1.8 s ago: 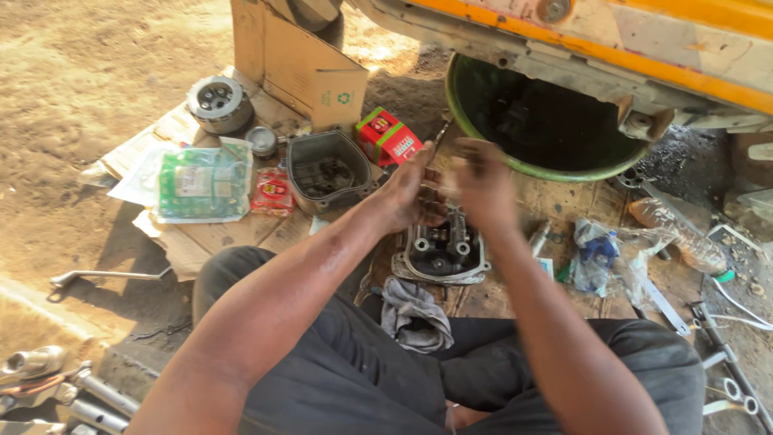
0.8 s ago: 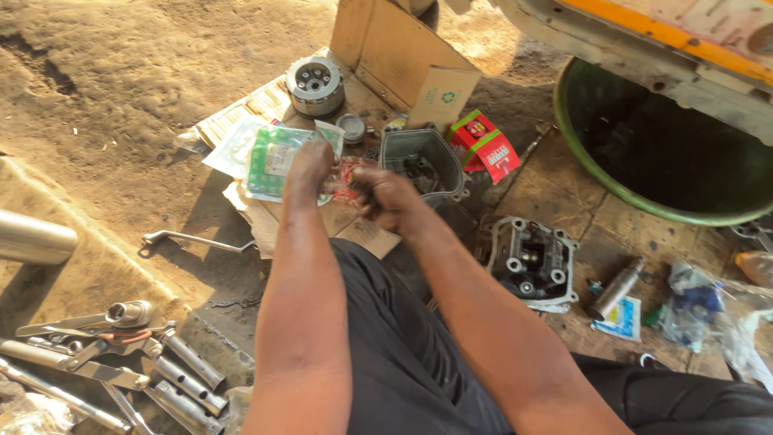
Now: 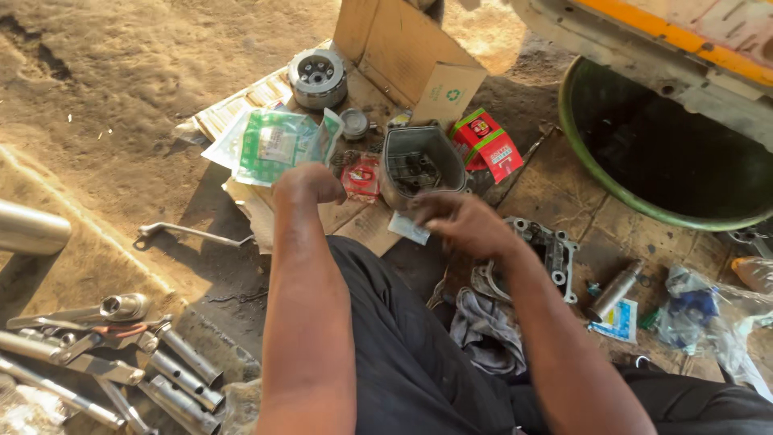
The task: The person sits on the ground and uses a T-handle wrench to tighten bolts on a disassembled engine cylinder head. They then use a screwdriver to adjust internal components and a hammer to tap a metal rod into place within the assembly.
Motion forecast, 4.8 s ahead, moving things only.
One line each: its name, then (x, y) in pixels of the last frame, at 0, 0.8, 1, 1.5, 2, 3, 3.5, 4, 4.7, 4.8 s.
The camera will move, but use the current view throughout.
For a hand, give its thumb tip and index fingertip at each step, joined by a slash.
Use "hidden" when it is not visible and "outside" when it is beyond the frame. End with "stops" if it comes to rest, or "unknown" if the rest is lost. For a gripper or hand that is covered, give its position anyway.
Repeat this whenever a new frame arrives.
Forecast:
green and white plastic packet: (283, 147) (344, 146) stops
bunch of rocker arms and pins: hidden hidden hidden hidden (447, 166) hidden hidden (479, 164) hidden hidden
left hand: (337, 199)/(322, 188) (392, 144)/(388, 115) (396, 149)/(394, 119) (396, 153)/(398, 121) (396, 153)/(399, 123) (399, 151)/(397, 126) (403, 151)/(391, 127) stops
right hand: (431, 227)/(415, 201) (423, 175)/(438, 145) (423, 180)/(423, 156) (422, 172)/(424, 158) (467, 160)/(447, 151) (428, 200)/(431, 194) (412, 208)/(414, 201) (459, 144)/(437, 142) (427, 187)/(429, 186) (431, 180)/(435, 178)

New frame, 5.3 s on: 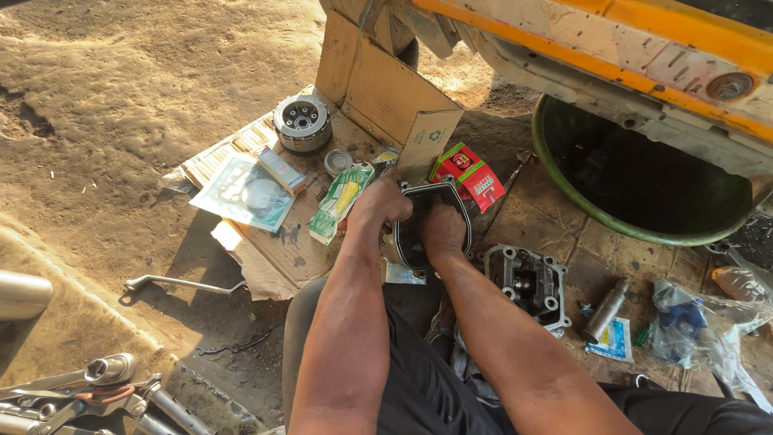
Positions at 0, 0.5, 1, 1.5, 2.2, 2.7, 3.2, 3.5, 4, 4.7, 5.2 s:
grey metal valve cover: (431, 221) (424, 228) (434, 229) (422, 216) (457, 228) stops
bunch of rocker arms and pins: hidden (463, 215) (472, 228) (482, 241) (583, 309) (640, 312) (655, 315) (647, 312) (734, 323) (607, 291) (616, 293)
left hand: (399, 208)/(400, 179) (396, 203)/(388, 176) (403, 215)/(407, 183) (401, 197)/(391, 190) (552, 275)/(577, 270) (583, 282)/(622, 271) (589, 284)/(631, 268) (594, 290)/(628, 266) (593, 294)/(605, 294) (592, 267)/(588, 273) (634, 255)/(645, 266)
right hand: (431, 210)/(433, 207) (464, 193)/(451, 195) (433, 237)/(434, 233) (469, 227)/(469, 235) (621, 272)/(587, 277) (759, 322)/(674, 275) (715, 341)/(690, 274) (657, 312)/(664, 280) (727, 304)/(721, 296) (616, 278)/(610, 265) (656, 289)/(646, 274)

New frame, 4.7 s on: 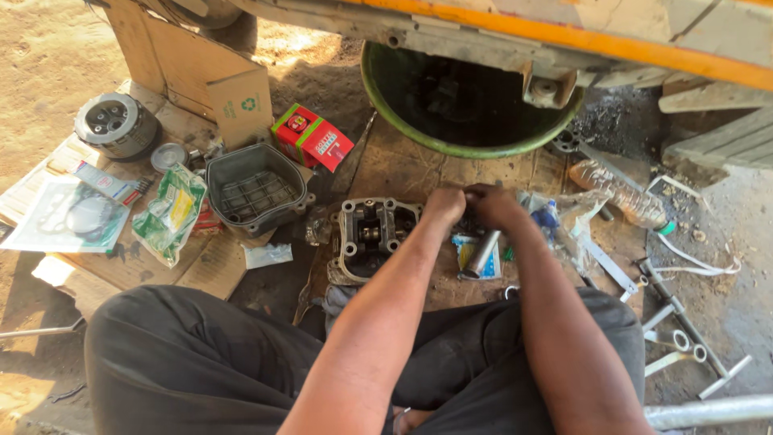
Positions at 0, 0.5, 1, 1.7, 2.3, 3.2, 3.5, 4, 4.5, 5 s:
engine cylinder head: (377, 239) (377, 239) (377, 239) (377, 241) (375, 225) (378, 225) (374, 225) (370, 224) stops
bunch of rocker arms and pins: (469, 217) (465, 217) (460, 220) (451, 220) stops
dark steel rocker arm: hidden hidden hidden hidden (409, 239) (387, 236) (380, 236) (372, 234) stops
left hand: (456, 198)/(458, 205) (419, 176)/(442, 184) (330, 207)/(334, 196) (380, 252)/(345, 198) (377, 251)/(369, 204) (378, 233)/(366, 221) (370, 228)/(368, 217) (367, 246)/(373, 214) stops
right hand: (469, 203)/(466, 192) (494, 203)/(486, 192) (479, 236)/(474, 213) (484, 205)/(480, 205) (418, 236)/(414, 239) (401, 235)/(387, 242) (381, 248)/(387, 240) (380, 248)/(383, 237) stops

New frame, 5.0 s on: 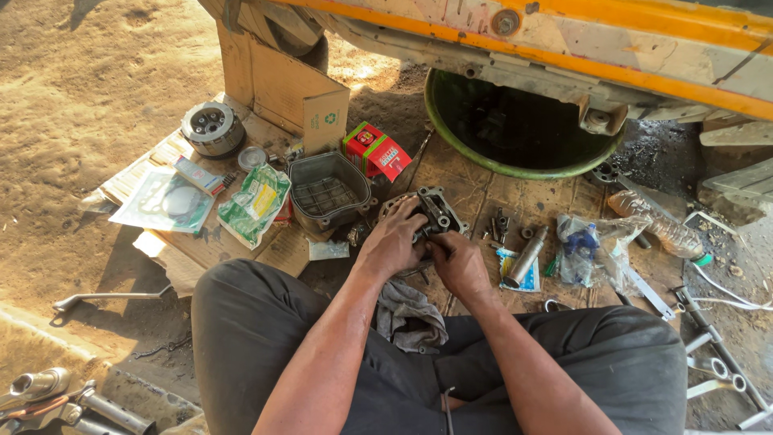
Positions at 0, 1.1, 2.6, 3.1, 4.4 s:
right hand: (432, 246)/(431, 239) (500, 236)/(483, 219) (459, 217)/(453, 219) (451, 214)/(455, 225) (514, 228)/(537, 250)

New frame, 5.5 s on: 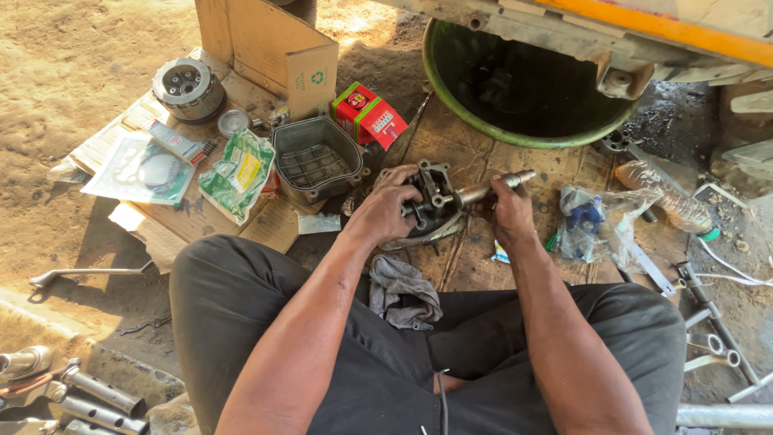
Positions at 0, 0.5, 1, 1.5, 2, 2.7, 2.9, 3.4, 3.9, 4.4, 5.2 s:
thick stepped steel rod: (495, 186) (489, 189) (481, 192) (573, 228) (575, 237) (577, 253) (577, 253) (583, 231) (615, 205) (542, 206) (534, 205)
green-handled screwdriver: (551, 243) (551, 243) (551, 243) (551, 243) (540, 224) (522, 193) (471, 141) (483, 175) (481, 183) (481, 189) (484, 182)
left hand: (413, 224)/(421, 202) (411, 226)/(421, 204) (407, 228)/(420, 206) (420, 228)/(417, 203) (422, 223)/(417, 203) (504, 204)/(515, 196) (471, 153)/(475, 142) (474, 187)/(478, 180) (464, 190)/(480, 179) (462, 197)/(479, 190) (477, 195)/(477, 184)
right hand: (497, 180)/(491, 180) (487, 183)/(486, 185) (479, 186)/(480, 189) (559, 221)/(576, 202) (546, 229)/(571, 219) (517, 196)/(522, 173) (555, 226)/(579, 221) (561, 229)/(573, 224) (627, 165)/(614, 163) (538, 185)/(535, 181) (531, 182)/(521, 180)

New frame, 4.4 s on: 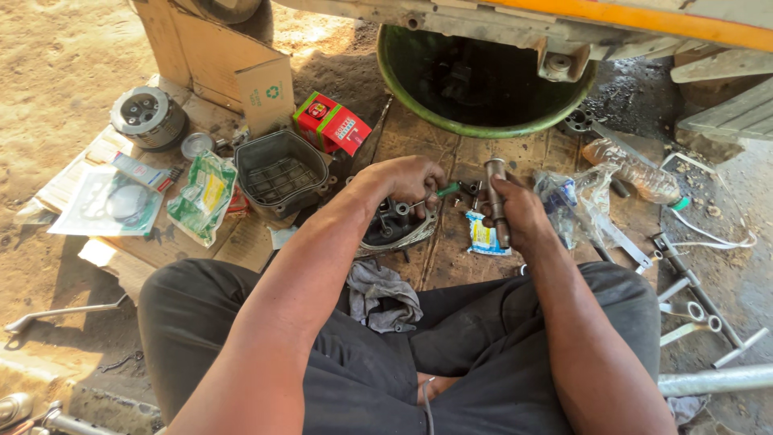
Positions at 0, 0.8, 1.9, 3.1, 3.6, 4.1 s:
thick stepped steel rod: (499, 203) (491, 203) (495, 197) (501, 192) (470, 215) (461, 225)
right hand: (499, 181)/(498, 177) (492, 179)/(484, 177) (500, 172)/(497, 159) (506, 170)/(511, 159) (472, 183)/(467, 198) (463, 196)/(452, 201)

